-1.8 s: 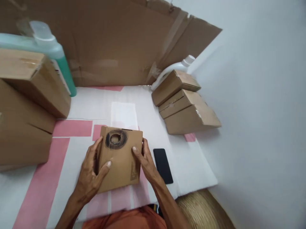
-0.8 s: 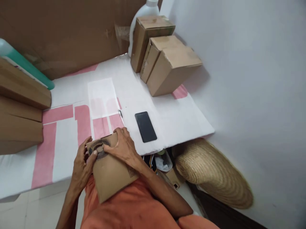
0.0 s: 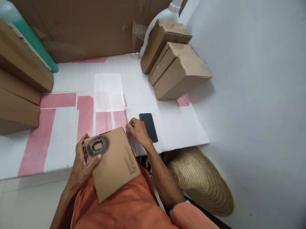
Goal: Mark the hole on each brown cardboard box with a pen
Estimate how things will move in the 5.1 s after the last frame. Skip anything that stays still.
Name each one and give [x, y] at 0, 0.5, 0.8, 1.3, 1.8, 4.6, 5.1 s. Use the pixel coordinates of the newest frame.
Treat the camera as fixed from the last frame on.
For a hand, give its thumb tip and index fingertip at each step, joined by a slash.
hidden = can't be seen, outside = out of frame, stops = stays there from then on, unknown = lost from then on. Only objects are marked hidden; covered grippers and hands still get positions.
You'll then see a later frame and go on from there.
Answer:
flat cardboard box with printed text: [113, 163] [120, 162] [121, 161] [119, 158] [118, 159] [132, 139] [134, 138]
pen with black grip: [127, 118] [135, 146] [133, 143] [150, 116] [131, 114] [132, 111] [132, 111]
black smartphone: [149, 127] [149, 127] [149, 127] [149, 127] [149, 127] [114, 149] [116, 147]
left hand: [100, 152]/[86, 135] [112, 154]/[97, 130] [113, 153]/[100, 128] [111, 148]/[97, 127] [108, 146]/[92, 129] [111, 139]/[104, 125] [111, 138]/[103, 124]
right hand: [129, 124]/[130, 127] [114, 144]/[110, 144] [113, 144]/[111, 147] [132, 111]/[132, 114] [128, 120]/[133, 123] [120, 142]/[112, 145] [124, 139]/[117, 147]

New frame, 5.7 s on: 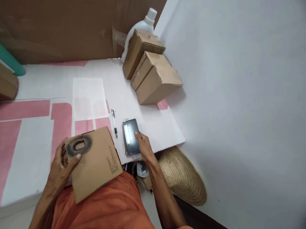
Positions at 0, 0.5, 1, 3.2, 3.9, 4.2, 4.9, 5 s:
flat cardboard box with printed text: [94, 163] [91, 162] [122, 144] [164, 100] stops
taped cardboard box with corner hole: hidden hidden hidden [3, 114] [31, 131] [48, 126] [76, 100] [81, 101]
left hand: [80, 150]/[70, 138] [65, 161]/[58, 148] [104, 155]/[104, 133] unknown
right hand: [135, 129]/[133, 137] [127, 141]/[129, 131] [144, 161]/[143, 135] [49, 121]/[58, 114] [94, 119]/[85, 131] [100, 118]/[100, 130] [87, 119]/[110, 105] [94, 114]/[109, 102]

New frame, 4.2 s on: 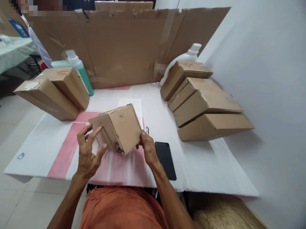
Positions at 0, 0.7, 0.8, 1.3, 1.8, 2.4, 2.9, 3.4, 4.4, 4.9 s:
taped cardboard box with corner hole: [118, 128] [128, 115] [130, 116] [131, 124] [115, 154] [115, 166] [114, 181] [118, 181] stops
pen with black grip: [148, 131] [148, 131] [148, 131] [148, 131] [148, 131] [148, 131] [148, 131] [150, 138] [129, 145] [150, 137]
left hand: [106, 143]/[101, 128] [127, 126]/[112, 114] [129, 135]/[118, 121] [122, 134]/[107, 117] [103, 143]/[102, 134] [100, 155]/[96, 139] [112, 155]/[111, 148] [118, 154]/[110, 151] [121, 162]/[113, 150] [124, 163]/[111, 150]
right hand: [142, 132]/[138, 142] [131, 130]/[148, 122] [136, 127]/[148, 120] [145, 127]/[144, 126] [132, 152]/[132, 130] [129, 145]/[128, 134] [110, 164]/[119, 143] [145, 148]/[147, 149] [121, 159]/[120, 159] [144, 148]/[146, 150]

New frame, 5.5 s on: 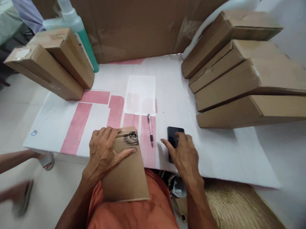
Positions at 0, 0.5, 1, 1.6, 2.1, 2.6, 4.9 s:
taped cardboard box with corner hole: [124, 167] [132, 171] [124, 170] [119, 171] [120, 170] [120, 172] [265, 183]
black smartphone: [175, 142] [175, 147] [159, 166] [140, 171] [142, 171] [141, 171] [176, 141]
left hand: [133, 147]/[120, 134] [135, 146]/[125, 134] [129, 143]/[124, 134] [123, 142]/[124, 135] [121, 141]/[124, 134] [119, 142]/[125, 134] [208, 172]/[200, 140]
right hand: [161, 140]/[172, 136] [172, 147]/[174, 146] [179, 161]/[143, 162] [154, 161]/[141, 169] [155, 162]/[140, 169] [154, 162]/[140, 171] outside/[291, 195]

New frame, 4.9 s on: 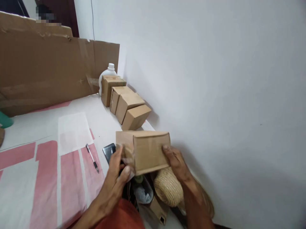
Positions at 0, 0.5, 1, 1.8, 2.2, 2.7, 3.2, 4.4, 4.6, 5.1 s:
taped cardboard box with corner hole: [143, 151] [149, 129] [146, 126] stops
narrow cardboard box with white label: outside outside outside outside [57, 163] [65, 169] [80, 214] [85, 216] [90, 214] [97, 209]
pen with black grip: [92, 158] [92, 158] [92, 158] [92, 158] [92, 158] [92, 158] [92, 158] [90, 153] [89, 152] [74, 159]
black smartphone: [110, 154] [110, 154] [107, 162] [116, 159] stops
left hand: [123, 164]/[119, 146] [139, 142]/[130, 133] outside [10, 176]/outside [50, 195]/[26, 179] [59, 200]/[39, 175] [68, 185]/[47, 164] [56, 173]/[54, 163] [65, 177]/[55, 163] [75, 177]/[63, 159]

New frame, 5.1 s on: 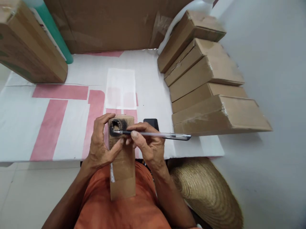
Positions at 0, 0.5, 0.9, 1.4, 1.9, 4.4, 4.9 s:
pen with black grip: [152, 134] [161, 136] [182, 117] [134, 119] [135, 125] hidden hidden
black smartphone: [151, 124] [151, 124] [151, 124] [151, 124] [160, 135] hidden hidden
right hand: [131, 130]/[128, 130] [134, 131]/[131, 135] [160, 110]/[156, 113] [130, 129]/[133, 125] [147, 135]/[157, 131] [133, 134]/[121, 144] [131, 133]/[123, 146]

